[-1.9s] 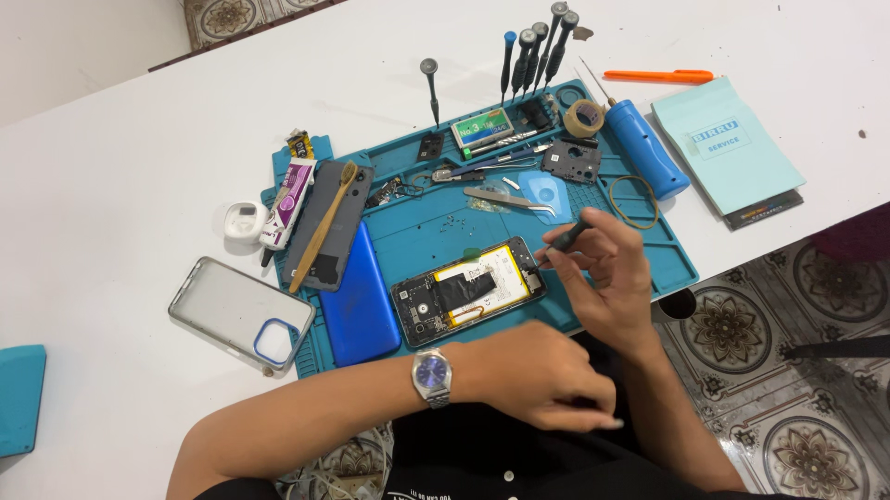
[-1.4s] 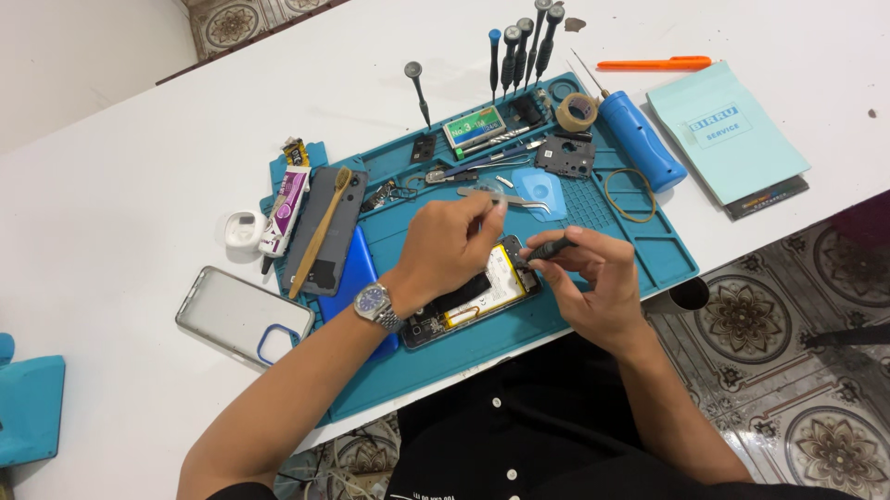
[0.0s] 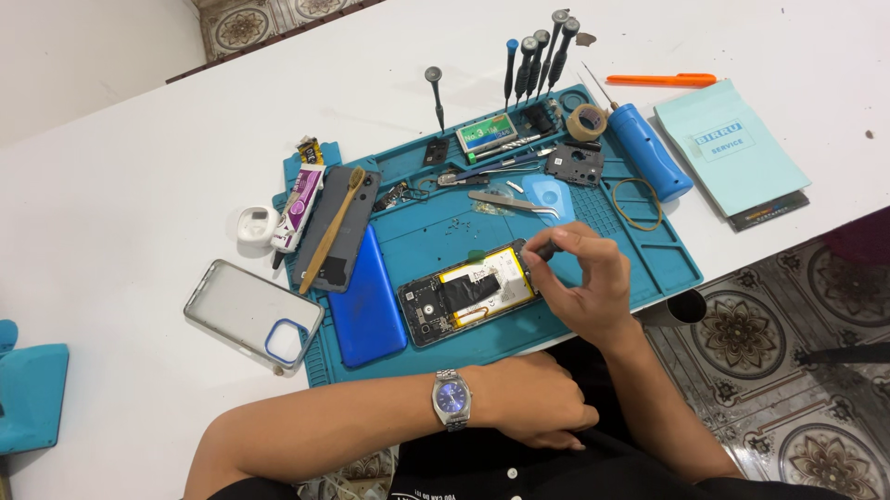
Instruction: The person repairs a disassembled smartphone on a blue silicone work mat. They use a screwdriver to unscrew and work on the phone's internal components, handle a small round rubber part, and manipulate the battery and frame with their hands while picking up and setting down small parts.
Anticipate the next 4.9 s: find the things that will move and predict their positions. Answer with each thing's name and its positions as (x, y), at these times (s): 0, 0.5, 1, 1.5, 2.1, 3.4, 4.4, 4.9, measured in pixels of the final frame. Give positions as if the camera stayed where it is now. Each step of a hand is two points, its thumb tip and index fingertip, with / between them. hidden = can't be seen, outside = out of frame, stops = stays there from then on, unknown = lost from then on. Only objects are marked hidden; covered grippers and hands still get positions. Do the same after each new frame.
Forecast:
left hand: (577, 454)/(562, 421) (568, 454)/(560, 420) (568, 455)/(555, 420) (567, 456)/(559, 420) (567, 455)/(556, 420) (535, 263)/(536, 253) (542, 280)/(546, 260) (545, 276)/(491, 265)
right hand: (528, 257)/(554, 233) (518, 251)/(546, 220) (520, 267)/(542, 237) (522, 262)/(543, 223) (520, 267)/(534, 235) (528, 251)/(540, 241) (556, 253)/(561, 228) (552, 263)/(567, 240)

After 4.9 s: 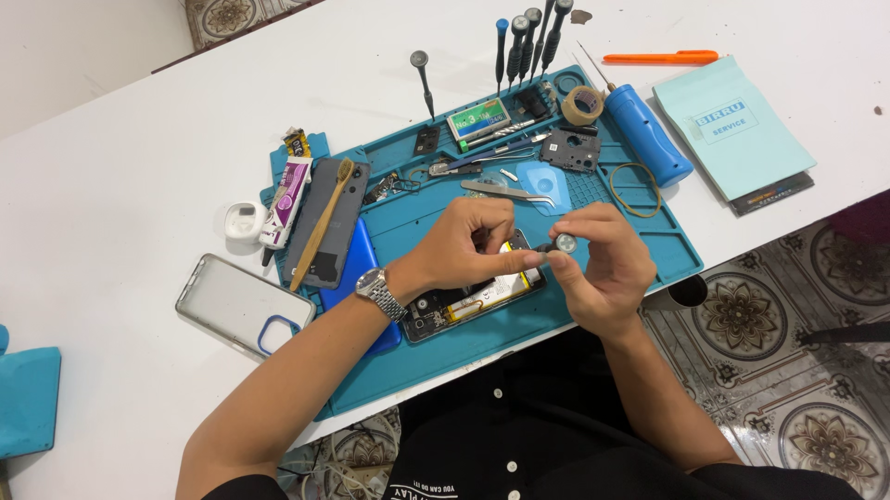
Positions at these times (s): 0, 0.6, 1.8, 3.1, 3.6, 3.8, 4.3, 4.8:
black precision screwdriver with silver cap: (552, 246) (560, 240) (572, 241) (554, 241) stops
left hand: (541, 266)/(486, 256) (539, 263)/(480, 261) (522, 209)/(532, 232) (534, 237)/(541, 239) (536, 250)/(524, 243) (539, 249)/(509, 250) (539, 251)/(519, 247) (537, 270)/(513, 257)
right hand: (549, 252)/(563, 228) (559, 239)/(570, 217) (599, 222)/(613, 210) (567, 231)/(575, 208) (555, 239)/(561, 211) (555, 240)/(561, 212) (557, 237)/(564, 212) (562, 236)/(569, 211)

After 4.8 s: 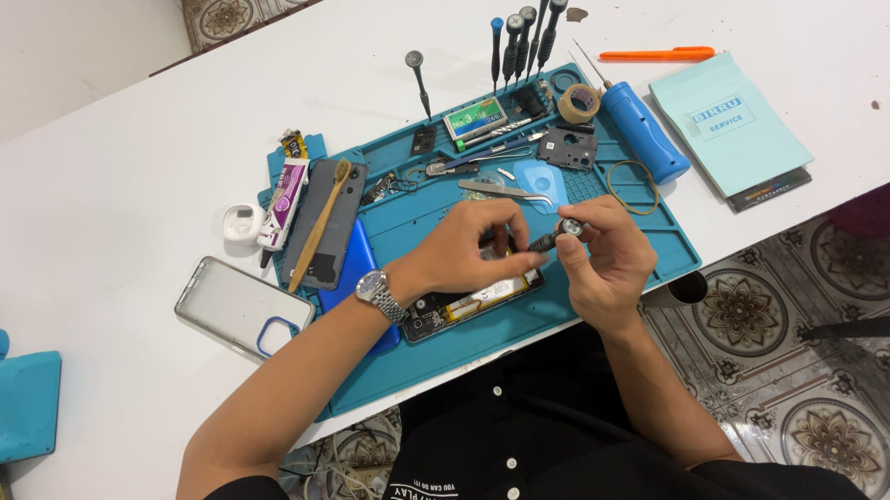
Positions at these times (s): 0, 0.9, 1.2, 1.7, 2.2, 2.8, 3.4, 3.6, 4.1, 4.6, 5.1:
black precision screwdriver with silver cap: (551, 239) (567, 239) (572, 239) (572, 236) (558, 233) (561, 234) (559, 233) (560, 233) (568, 235) (580, 232) (581, 233)
left hand: (536, 269)/(512, 256) (522, 276)/(535, 243) (527, 278)/(535, 246) (534, 291)/(534, 245) (540, 284)/(532, 248) (539, 253)/(537, 247) (539, 251)/(537, 244) (541, 252)/(535, 244) (532, 274)/(522, 260) (516, 272)/(513, 264) (511, 264)/(515, 259)
right hand: (560, 234)/(567, 209) (596, 214)/(602, 199) (598, 213)/(605, 197) (603, 211)/(611, 197) (578, 213)/(592, 196) (575, 211)/(591, 198) (575, 213)/(588, 198) (578, 212)/(594, 198) (595, 210)/(610, 198) (617, 205)/(631, 198) (617, 206)/(631, 199)

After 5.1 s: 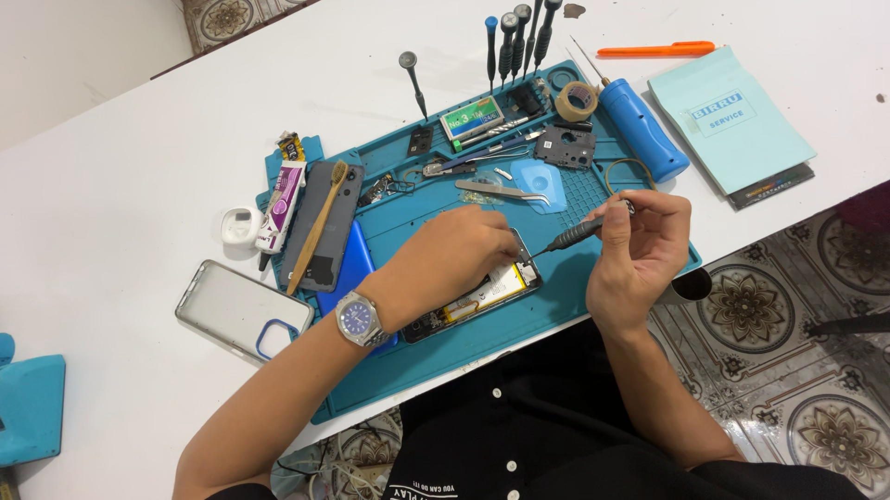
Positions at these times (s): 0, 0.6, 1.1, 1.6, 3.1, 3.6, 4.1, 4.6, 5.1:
black precision screwdriver with silver cap: (580, 232) (580, 232) (575, 233) (574, 231) (566, 227) (572, 245) (562, 245) (548, 249) (547, 242)
left hand: (510, 264)/(515, 258) (505, 261)/(503, 256) (508, 258)/(511, 250) (476, 222)/(478, 212) (523, 248)/(504, 248) (526, 247)/(514, 250) (527, 245)/(514, 249) (527, 251)/(515, 247) (524, 256)/(507, 253)
right hand: (616, 205)/(630, 198) (616, 204)/(631, 196) (589, 208)/(609, 198) (586, 207)/(606, 192) (547, 236)/(583, 201) (549, 252)/(593, 218) (543, 255)/(583, 222) (526, 254)/(553, 228) (522, 249)/(551, 213)

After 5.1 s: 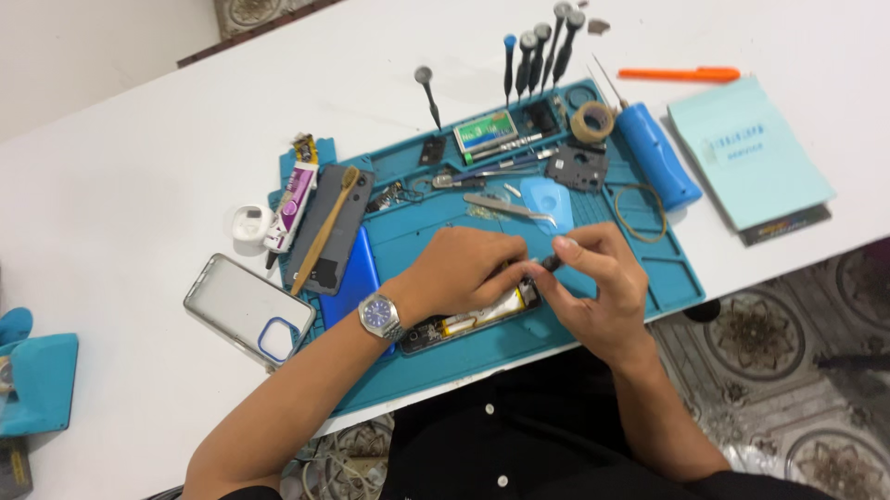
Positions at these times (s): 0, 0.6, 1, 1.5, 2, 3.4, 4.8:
left hand: (528, 272)/(512, 267) (522, 267)/(512, 258) (533, 262)/(519, 261) (535, 264)/(520, 260) (538, 264)/(525, 262) (547, 264)/(555, 261) (546, 256)/(546, 272)
right hand: (526, 266)/(556, 235) (523, 276)/(546, 243) (545, 261)/(564, 232) (543, 262)/(572, 230) (549, 264)/(575, 229) (569, 259)/(586, 229) (588, 263)/(599, 248)

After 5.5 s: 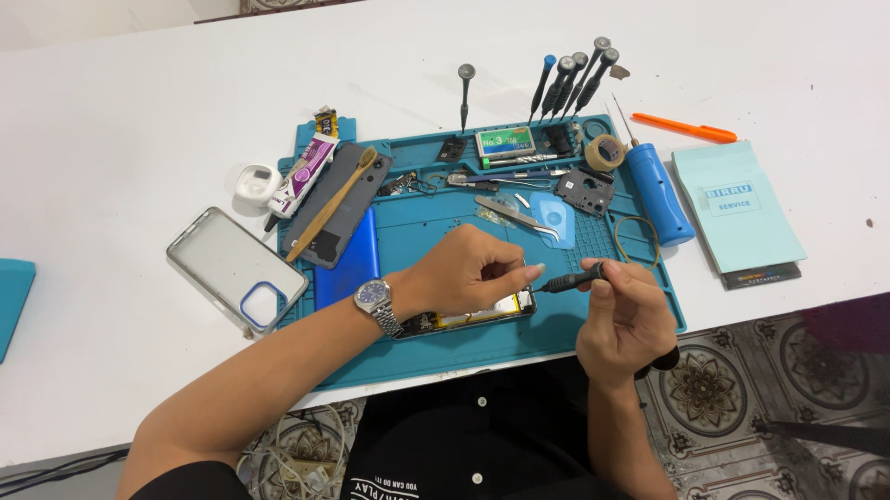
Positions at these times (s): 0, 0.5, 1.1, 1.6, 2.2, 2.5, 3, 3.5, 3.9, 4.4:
black precision screwdriver with silver cap: (567, 281) (562, 270) (553, 258) (548, 251) (546, 251) (537, 256) (540, 256) stops
left hand: (536, 276)/(487, 294) (535, 269)/(528, 275) (534, 273)/(548, 258) (535, 265)/(507, 272) (534, 294)/(542, 245) (540, 309)/(524, 259) (539, 309)/(517, 268) (537, 311)/(513, 267) (534, 312)/(512, 270) (534, 312)/(519, 257)
right hand: (601, 278)/(610, 266) (597, 272)/(604, 262) (553, 272)/(579, 237) (536, 274)/(571, 225) (516, 292)/(581, 217) (518, 292)/(560, 226) (521, 290)/(565, 230) (518, 292)/(574, 224) stops

